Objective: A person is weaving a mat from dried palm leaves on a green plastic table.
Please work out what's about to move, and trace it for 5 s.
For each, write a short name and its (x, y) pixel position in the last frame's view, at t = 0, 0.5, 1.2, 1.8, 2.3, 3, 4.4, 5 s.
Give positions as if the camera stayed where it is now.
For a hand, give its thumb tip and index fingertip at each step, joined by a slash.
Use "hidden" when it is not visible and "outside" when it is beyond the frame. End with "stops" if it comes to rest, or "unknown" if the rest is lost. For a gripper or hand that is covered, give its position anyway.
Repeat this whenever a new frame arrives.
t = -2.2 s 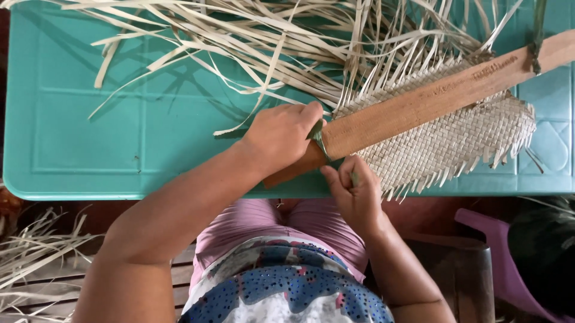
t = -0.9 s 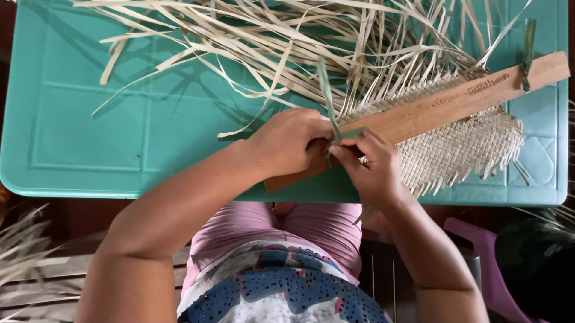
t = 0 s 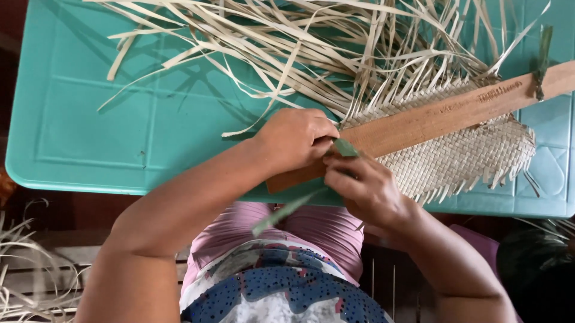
green tying strip: (338, 149) (329, 145) (332, 148) (331, 154) (337, 144) (334, 143) (325, 163) (321, 149)
left hand: (332, 140)/(332, 137) (333, 140)/(327, 134) (308, 136)/(320, 140) (325, 154)/(336, 144) (332, 142)/(328, 134) (317, 152)/(313, 154) (316, 150)/(324, 149) (318, 148)/(311, 141)
right hand: (335, 177)/(323, 177) (330, 182)/(323, 182) (337, 149)/(345, 150) (333, 146)/(344, 123) (329, 146)/(336, 136) (339, 138)/(339, 131) (335, 156)/(338, 137) (340, 168)/(338, 155)

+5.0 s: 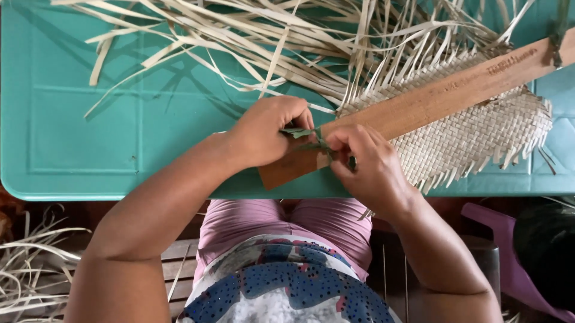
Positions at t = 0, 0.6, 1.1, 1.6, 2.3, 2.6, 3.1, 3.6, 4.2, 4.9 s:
wooden slat clamp: (429, 100) (431, 102) (431, 102) (431, 102) (442, 99) (440, 98) (433, 95) (427, 98) (375, 99) (358, 88)
partly woven palm leaf mat: (442, 128) (442, 128) (442, 128) (442, 128) (442, 128) (443, 126) (429, 125) (420, 127) (384, 123) (360, 34)
green tying strip: (316, 139) (316, 139) (317, 142) (315, 140) (319, 144) (319, 149) (302, 133) (285, 116) (252, 85) (161, 88)
left hand: (312, 139)/(305, 132) (308, 134)/(305, 128) (313, 122)/(301, 126) (311, 122)/(300, 124) (319, 150)/(320, 127) (320, 172)/(342, 140) (320, 170)/(344, 132) (332, 162)/(373, 132) (304, 155)/(349, 120) (265, 164)/(310, 146)
right hand: (337, 159)/(333, 145) (339, 161)/(330, 160) (331, 166)/(345, 162) (335, 166)/(346, 167) (346, 172)/(350, 155) (376, 217)/(378, 171) (446, 195)/(453, 163) (466, 184)/(449, 153) (461, 152)/(469, 122) (470, 61)/(435, 50)

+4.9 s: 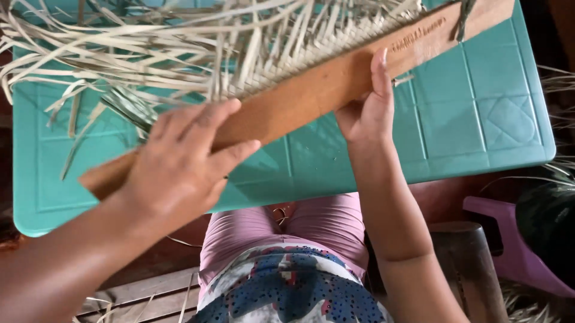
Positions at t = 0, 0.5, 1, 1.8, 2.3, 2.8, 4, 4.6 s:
wooden slat clamp: (310, 92) (339, 114) (348, 109) (343, 112) (355, 107) (352, 103) (346, 120) (339, 108)
partly woven palm leaf mat: (305, 49) (321, 88) (327, 93) (323, 97) (332, 90) (330, 87) (327, 105) (312, 94)
green tying strip: (133, 109) (188, 144) (215, 178) (232, 186) hidden hidden (290, 220) (282, 209)
left hand: (230, 162)/(261, 138) (244, 176)/(273, 161) (280, 207)/(298, 175) (304, 213)/(311, 175) (324, 176)/(344, 144) (335, 184)/(343, 143) (211, 150)/(218, 145) (180, 182)/(201, 160)
right hand: (383, 52)/(360, 50) (379, 88)/(380, 88) (383, 88)/(391, 82) (314, 158)/(319, 111) (346, 141)/(342, 118) (396, 75)/(404, 64) (330, 140)/(333, 121) (321, 141)/(314, 111)

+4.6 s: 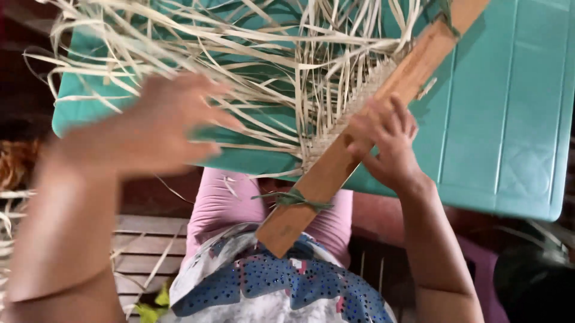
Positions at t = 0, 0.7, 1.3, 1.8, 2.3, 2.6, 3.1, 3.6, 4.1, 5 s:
wooden slat clamp: (373, 121) (376, 119) (366, 125) (369, 127) (375, 124) (374, 119) (386, 125) (371, 124) (374, 136) (383, 121)
partly woven palm leaf mat: (350, 100) (355, 105) (353, 98) (350, 109) (357, 104) (359, 96) (369, 104) (355, 104) (359, 106) (369, 97)
green tying strip: (293, 198) (277, 199) (278, 198) (280, 198) (281, 200) (283, 202) (284, 204) (312, 229) (323, 231) (310, 224)
left hand: (215, 146)/(238, 131) (307, 150)/(291, 149) (300, 139)/(304, 131) (297, 159)/(289, 157) (327, 195)/(340, 148) (314, 173)/(340, 146) (358, 183)/(364, 173) (314, 234)/(301, 193) (329, 234)/(332, 182) (317, 216)/(321, 168)
right hand: (350, 148)/(351, 118) (349, 171)/(338, 145) (302, 125)/(314, 128) (350, 129)/(357, 113) (368, 161)/(387, 139) (362, 157)/(386, 127) (382, 121)/(416, 107) (372, 119)/(400, 96) (379, 127)/(400, 96) (446, 87)/(445, 83)

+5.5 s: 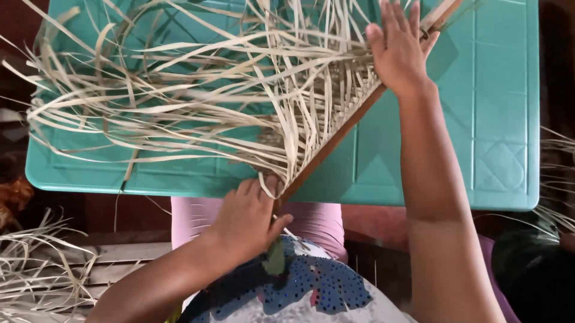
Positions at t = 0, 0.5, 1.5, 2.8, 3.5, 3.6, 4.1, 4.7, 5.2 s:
wooden slat clamp: (346, 126) (341, 126) (343, 128) (369, 120) (352, 128) (353, 131) (350, 133) (347, 136) (341, 134)
partly woven palm leaf mat: (331, 108) (325, 108) (327, 110) (355, 100) (341, 106) (341, 108) (335, 110) (337, 112) (332, 112)
green tying strip: (275, 256) (271, 251) (262, 243) (270, 221) stops
left hand: (292, 216)/(274, 177) (275, 209)/(281, 187) (293, 208)/(295, 171) (321, 152)/(285, 165) (311, 162)/(272, 159) (314, 155)/(267, 154) (309, 171)/(297, 169) (310, 163)/(275, 167) (303, 161)/(272, 155)
right hand: (373, 23)/outside (360, 37)/(362, 32) (397, 55)/(414, 24) (308, 185)/(315, 180) (412, 176)/(430, 199) (401, 179)/(407, 173) (307, 144)/(308, 136) (314, 179)/(315, 178) (437, 179)/(433, 186)

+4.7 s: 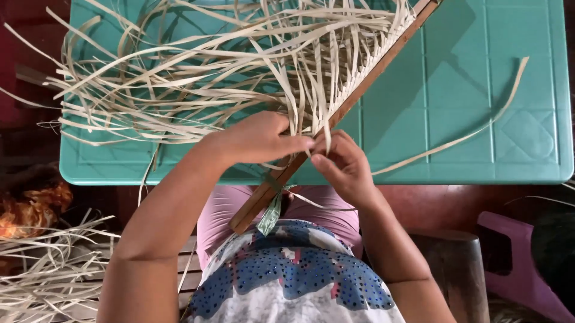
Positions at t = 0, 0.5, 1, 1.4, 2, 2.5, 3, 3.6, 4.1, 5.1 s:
wooden slat clamp: (343, 108) (341, 110) (342, 105) (350, 100) (353, 103) (351, 98) (355, 92) (353, 103) (343, 112) (349, 97)
partly woven palm leaf mat: (332, 85) (329, 88) (330, 79) (337, 77) (337, 79) (334, 71) (331, 68) (374, 44) (330, 89) (328, 77)
green tying strip: (273, 197) (273, 197) (273, 197) (273, 197) (273, 197) (273, 197) (273, 197) (273, 197) (273, 197) (243, 192)
left hand: (309, 138)/(274, 145) (305, 141)/(273, 135) (319, 118)/(319, 102) (337, 25)/(328, 18) (295, 162)/(268, 153) (304, 165)/(278, 154) (299, 157)/(280, 138) (316, 143)/(292, 155) (301, 130)/(275, 166) (278, 142)/(273, 143)
right hand: (315, 156)/(316, 155) (447, 150)/(444, 159) (324, 129)/(323, 131) (303, 134)/(293, 136) (290, 127)/(300, 125) (295, 127)/(312, 134) (280, 135)/(308, 132) (47, 56)/(127, 65) (346, 138)/(338, 122) (281, 131)/(290, 126)

